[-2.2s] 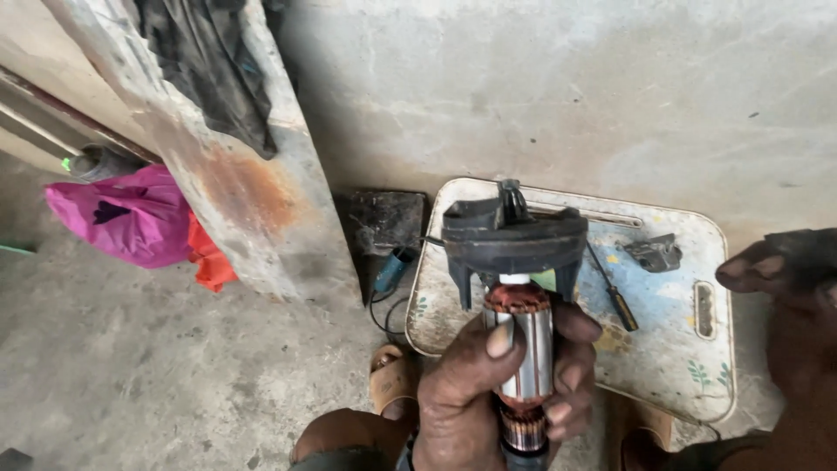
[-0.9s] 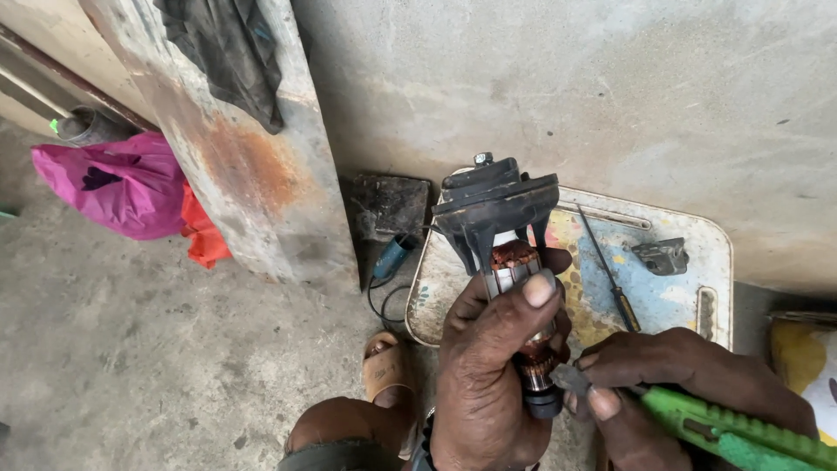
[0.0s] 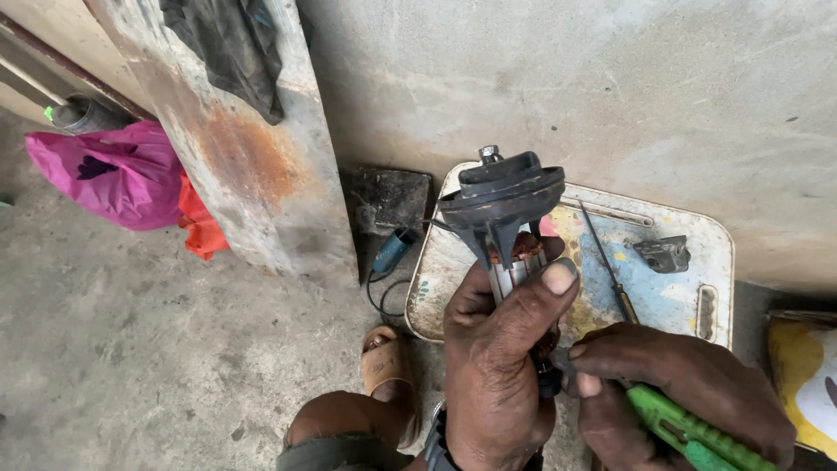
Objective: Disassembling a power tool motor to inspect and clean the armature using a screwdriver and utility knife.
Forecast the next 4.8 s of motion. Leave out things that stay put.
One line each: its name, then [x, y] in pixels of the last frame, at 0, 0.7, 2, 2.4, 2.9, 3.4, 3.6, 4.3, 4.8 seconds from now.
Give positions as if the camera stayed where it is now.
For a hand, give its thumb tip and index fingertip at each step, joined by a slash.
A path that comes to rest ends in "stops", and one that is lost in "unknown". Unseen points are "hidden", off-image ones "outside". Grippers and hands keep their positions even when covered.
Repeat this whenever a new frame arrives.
green utility knife: [680, 427] [684, 421] [707, 406] [709, 402] [713, 404] [709, 415] [705, 414] [676, 413] [693, 414]
left hand: [555, 283]/[550, 266] [563, 277]/[560, 257] [567, 273]/[564, 261] [563, 275]/[558, 260] [538, 266]/[542, 261] [539, 275]/[542, 272] [542, 278]/[547, 266] [546, 278]/[544, 257] [550, 275]/[550, 251]

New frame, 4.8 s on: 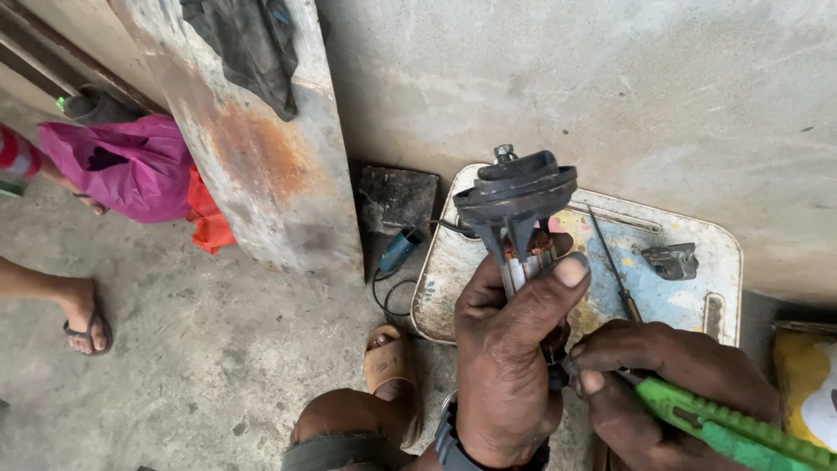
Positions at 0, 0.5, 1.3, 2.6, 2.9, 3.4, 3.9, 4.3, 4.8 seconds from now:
motor armature with black end housing: [527, 258] [542, 281] [535, 278] [548, 269] [542, 261] [536, 262] [536, 263] [538, 263] [526, 267]
green utility knife: [709, 420] [795, 387] [715, 433] [712, 427] [723, 421] [731, 416] [723, 414] [714, 419] [709, 447]
left hand: [567, 278]/[565, 253] [556, 290]/[603, 269] [541, 297]/[593, 272] [570, 291]/[588, 261] [564, 288]/[575, 264] [556, 277]/[575, 252] [559, 282]/[574, 258] [561, 278]/[581, 250] [550, 286]/[564, 255]
right hand: [589, 385]/[592, 370] [691, 349]/[685, 330] [617, 426]/[605, 391] [599, 400]/[601, 387] [602, 390]/[605, 381] [607, 391]/[605, 379] [601, 380]/[603, 370] [593, 386]/[599, 374] [657, 454]/[612, 394]

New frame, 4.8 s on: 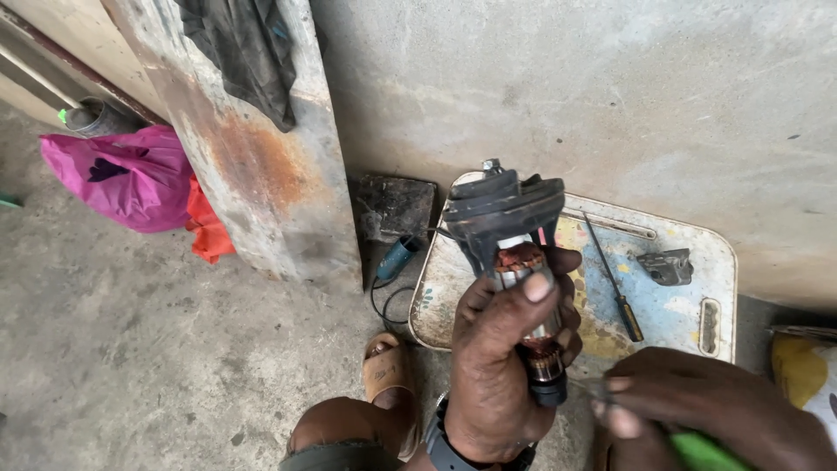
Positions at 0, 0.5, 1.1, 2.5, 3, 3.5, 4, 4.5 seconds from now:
green utility knife: [700, 450] [736, 441] [699, 440] [710, 434] [702, 438] [693, 433] [739, 437] [705, 439]
left hand: [543, 290]/[558, 260] [510, 299]/[584, 280] [523, 297]/[588, 276] [550, 295]/[588, 267] [543, 291]/[584, 269] [546, 292]/[583, 265] [539, 288]/[585, 264] [516, 284]/[587, 275]
right hand: [649, 457]/[606, 397] [639, 427]/[606, 401] [616, 433]/[591, 398] [603, 406]/[600, 393] [598, 395]/[603, 381] [588, 389]/[594, 376] [616, 415]/[619, 401] [606, 417]/[600, 391]

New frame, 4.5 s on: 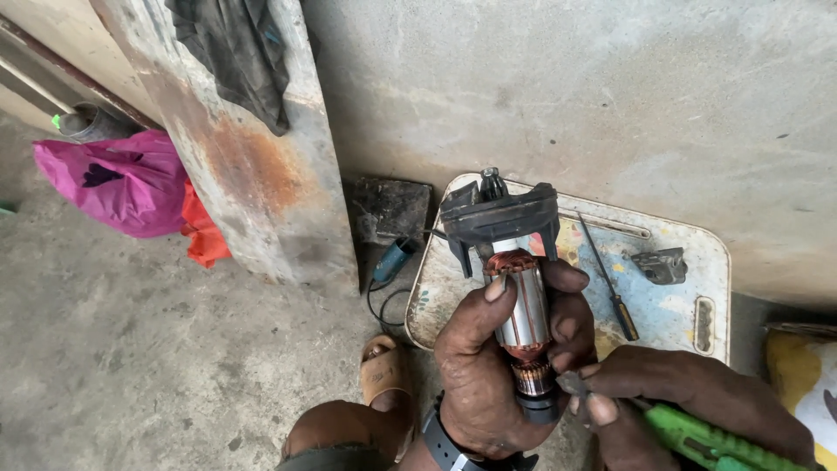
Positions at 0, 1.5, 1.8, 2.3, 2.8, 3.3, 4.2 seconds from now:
green utility knife: [693, 438] [685, 437] [775, 414] [684, 438] [670, 431] [654, 435] [702, 436]
left hand: [504, 286]/[574, 276] [528, 291]/[572, 272] [485, 269]/[561, 268] [492, 281]/[569, 273] [513, 288]/[577, 274] [523, 295]/[570, 269] [492, 279]/[558, 267]
right hand: [596, 417]/[590, 391] [576, 405]/[582, 402] [673, 371]/[645, 386] [585, 419]/[590, 392] [568, 403]/[573, 389] [574, 408]/[569, 387] [618, 413]/[602, 377]

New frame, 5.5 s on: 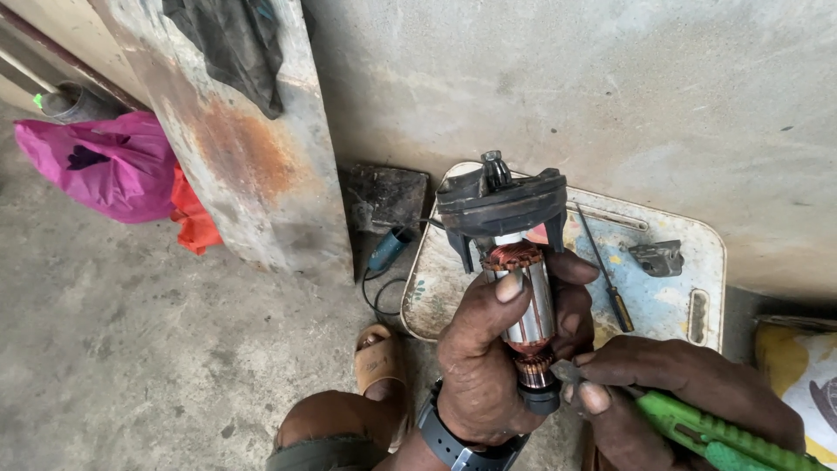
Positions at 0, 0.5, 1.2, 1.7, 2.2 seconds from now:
left hand: [514, 283]/[584, 267] [523, 281]/[585, 264] [541, 292]/[583, 266] [551, 286]/[584, 262] [545, 283]/[584, 259]
right hand: [582, 397]/[587, 380] [581, 393]/[581, 384] [590, 389]/[588, 406] [584, 385]/[588, 375] [581, 378]/[592, 367]

